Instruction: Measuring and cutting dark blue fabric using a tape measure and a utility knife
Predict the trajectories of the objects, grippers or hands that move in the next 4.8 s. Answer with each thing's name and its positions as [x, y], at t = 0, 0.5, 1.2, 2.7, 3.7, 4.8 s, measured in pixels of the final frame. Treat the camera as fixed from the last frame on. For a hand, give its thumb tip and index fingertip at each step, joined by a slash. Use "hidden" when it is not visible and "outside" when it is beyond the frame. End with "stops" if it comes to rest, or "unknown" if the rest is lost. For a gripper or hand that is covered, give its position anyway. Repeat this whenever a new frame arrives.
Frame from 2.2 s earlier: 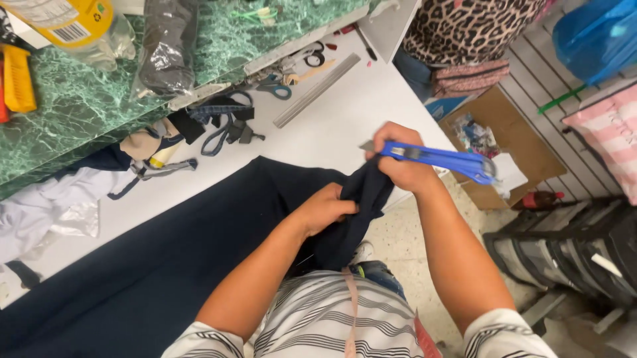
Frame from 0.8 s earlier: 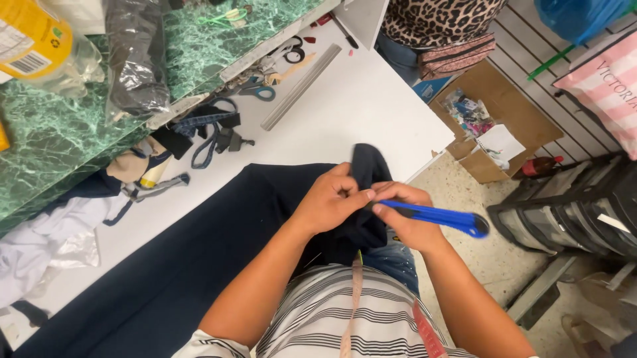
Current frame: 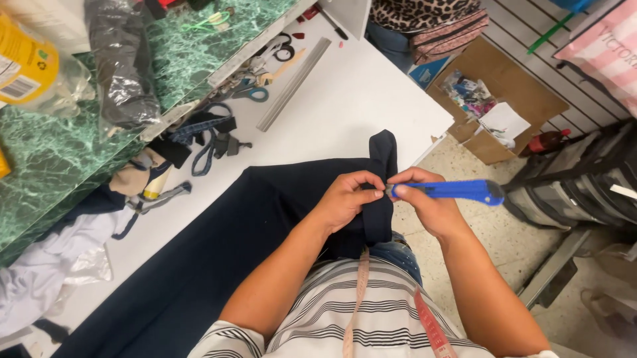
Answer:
blue utility knife: [448, 190] [460, 195] [461, 192] [427, 210] [432, 208] [456, 198]
dark blue fabric garment: [214, 244] [224, 245] [237, 236] [302, 197] [298, 196] [265, 219]
left hand: [381, 194]/[383, 185] [382, 190]/[386, 184] [394, 219]/[398, 167] [363, 207]/[371, 195] [376, 214]/[383, 204] [391, 170]/[382, 128]
right hand: [397, 187]/[391, 182] [425, 188]/[410, 188] [425, 181]/[407, 178] [398, 197]/[382, 198] [398, 197]/[384, 198] [419, 185]/[404, 181]

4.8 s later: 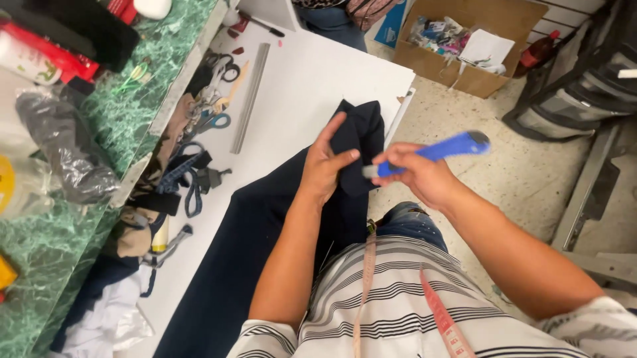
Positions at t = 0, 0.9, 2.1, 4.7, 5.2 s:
blue utility knife: [430, 154] [432, 155] [433, 167] [361, 164] [350, 160]
dark blue fabric garment: [254, 239] [259, 236] [252, 229] [368, 130] [378, 132]
left hand: [356, 150]/[337, 112] [359, 188]/[347, 159] [370, 186]/[364, 128] unknown
right hand: [390, 155]/[376, 156] [399, 147]/[385, 144] [392, 166]/[380, 164] [343, 165]/[356, 147] [333, 153]/[343, 139]

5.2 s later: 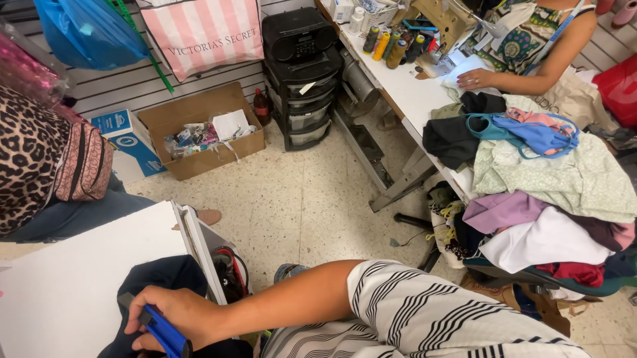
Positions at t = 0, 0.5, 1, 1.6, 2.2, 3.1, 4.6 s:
blue utility knife: [162, 330] [161, 314] [200, 286] [198, 287] [204, 277] [156, 247] [184, 189]
dark blue fabric garment: [164, 283] [160, 323] outside outside outside outside outside
right hand: [137, 347]/[135, 324] [153, 321]/[133, 303] [169, 315]/[165, 296] [162, 308]/[156, 289] [181, 294]/[162, 276] [135, 285]/[121, 279] [170, 209]/[156, 202]

